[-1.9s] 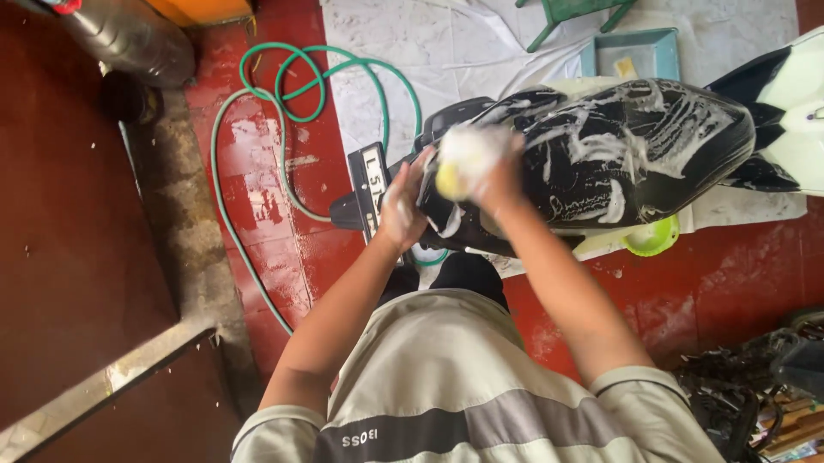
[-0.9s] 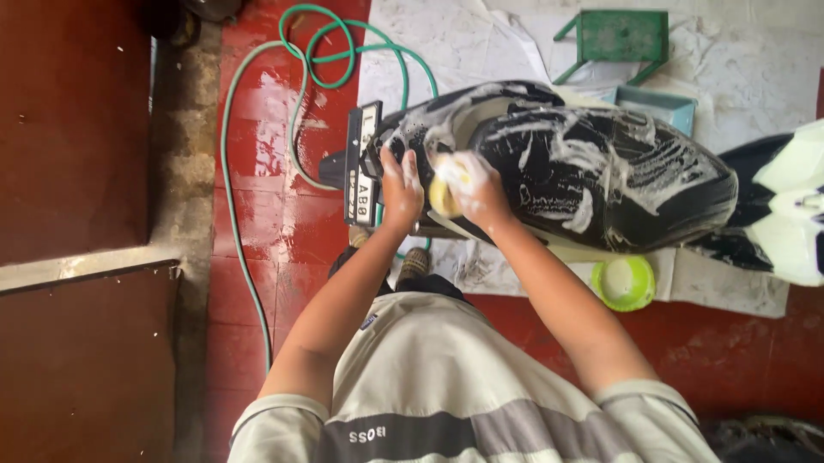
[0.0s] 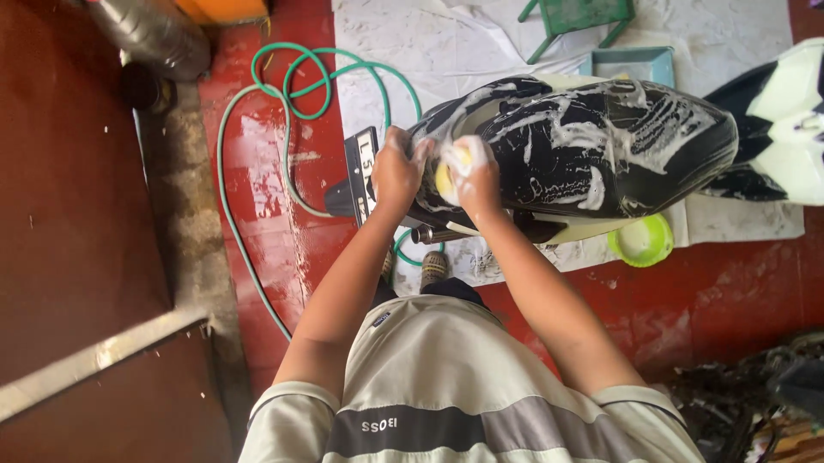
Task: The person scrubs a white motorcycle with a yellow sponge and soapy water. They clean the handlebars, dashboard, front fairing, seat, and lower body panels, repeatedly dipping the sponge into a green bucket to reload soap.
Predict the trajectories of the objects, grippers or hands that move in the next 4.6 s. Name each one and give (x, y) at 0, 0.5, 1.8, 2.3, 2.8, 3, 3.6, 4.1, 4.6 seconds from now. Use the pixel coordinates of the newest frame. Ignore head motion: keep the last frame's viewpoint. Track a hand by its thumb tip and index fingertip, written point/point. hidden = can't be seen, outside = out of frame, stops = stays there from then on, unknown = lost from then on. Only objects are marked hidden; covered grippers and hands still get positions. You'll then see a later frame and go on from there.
yellow sponge: (452, 174) (489, 201) (514, 240) (556, 284) (586, 220) (597, 209) (581, 242) (548, 301) (522, 295)
left hand: (433, 143)/(410, 142) (489, 180)/(489, 169) (544, 203)/(556, 170) (559, 204)/(587, 166) (577, 172)/(586, 151) (577, 170)/(584, 149) (579, 169)/(584, 148) (580, 166)/(587, 144) (547, 217)/(574, 189)
right hand: (449, 162)/(458, 145) (482, 192)/(502, 183) (541, 221)/(543, 215) (576, 276)/(575, 284) (594, 214)/(620, 211) (621, 199)/(616, 205) (602, 237)/(611, 234) (580, 301)/(572, 302) (527, 303)/(544, 298)

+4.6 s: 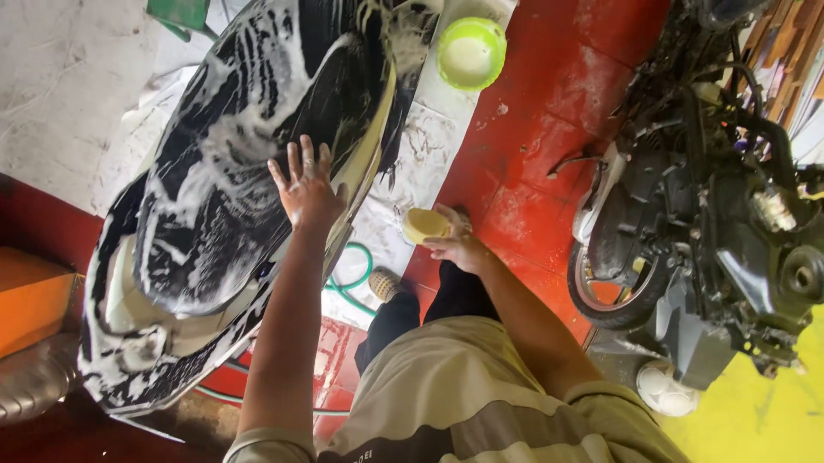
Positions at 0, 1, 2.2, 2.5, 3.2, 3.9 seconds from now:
yellow sponge: (426, 225) (452, 158) (454, 124) (454, 118) (449, 130) (441, 131)
lime green plastic bucket: (470, 54) (470, 54) (460, 100) (462, 102) (461, 102) (476, 130)
left hand: (343, 187)/(323, 145) (404, 105)/(388, 70) (425, 169)/(422, 165) (420, 172)/(416, 168) (441, 157)/(440, 149) (439, 104)/(439, 105)
right hand: (428, 237)/(439, 205) (454, 163)/(452, 158) (454, 131)/(454, 112) (440, 145)/(443, 126) (433, 158)/(434, 148) (445, 139)/(440, 128)

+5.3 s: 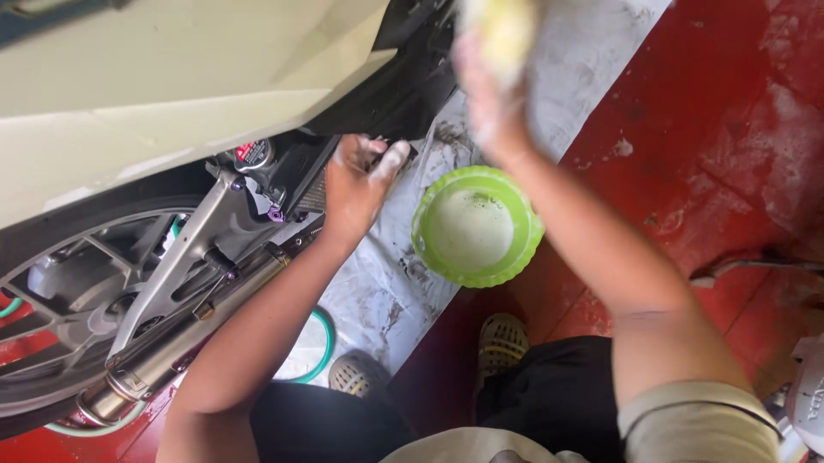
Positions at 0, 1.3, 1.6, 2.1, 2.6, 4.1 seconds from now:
yellow sponge: (505, 32) (417, 108) (457, 71) (415, 115) (334, 215) (443, 89)
left hand: (401, 148)/(384, 154) (409, 173)/(395, 179) (411, 183)/(403, 187) (413, 182)/(401, 176) (414, 188)/(404, 180) (379, 187)/(373, 176)
right hand: (471, 58)/(480, 38) (388, 140)/(411, 62) (416, 106)/(442, 48) (374, 142)/(393, 84) (317, 217)/(308, 192) (414, 123)/(426, 79)

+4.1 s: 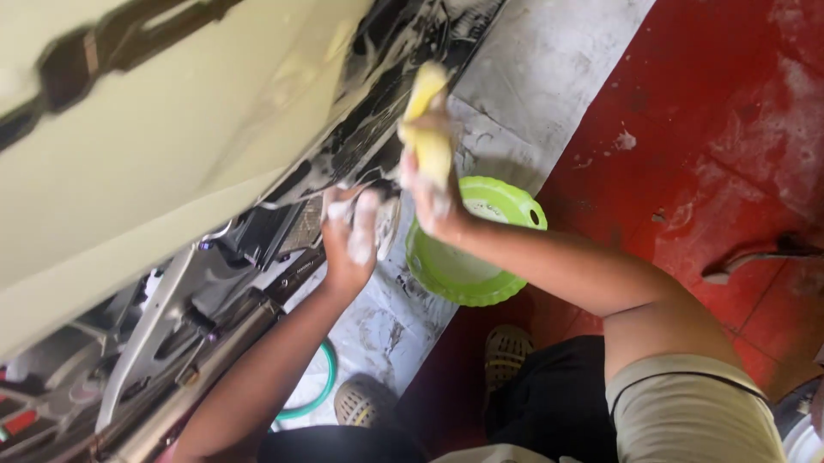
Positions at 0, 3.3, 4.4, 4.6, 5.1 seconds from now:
yellow sponge: (429, 126) (460, 106) (483, 238) (486, 235) (477, 243)
lime green plastic bucket: (476, 240) (476, 240) (507, 248) (496, 235) (490, 220)
left hand: (377, 207)/(372, 199) (423, 211)/(411, 211) (457, 282)/(437, 281) (436, 270)/(431, 264) (436, 259)/(413, 241)
right hand: (404, 152)/(412, 117) (446, 100)/(446, 99) (490, 246)/(496, 234) (488, 252)/(489, 225) (490, 266)/(492, 243)

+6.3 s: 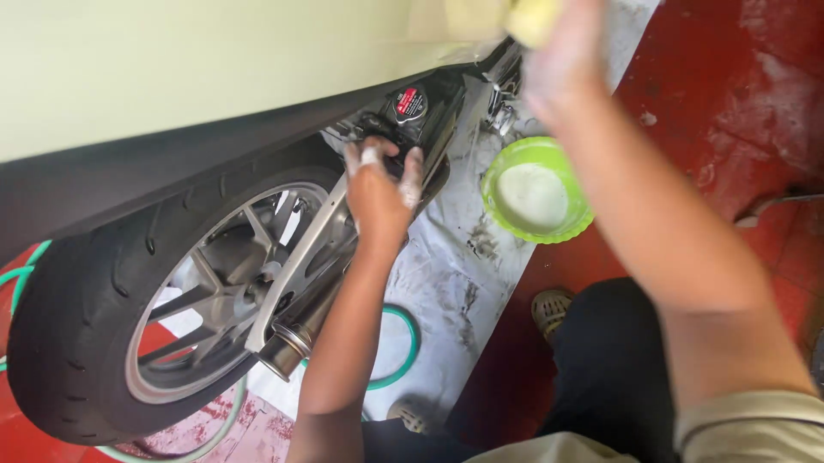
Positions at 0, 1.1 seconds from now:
yellow sponge: (532, 19) (497, 139)
left hand: (416, 154)/(396, 156) (432, 176)/(428, 176)
right hand: outside (471, 196)/(515, 100)

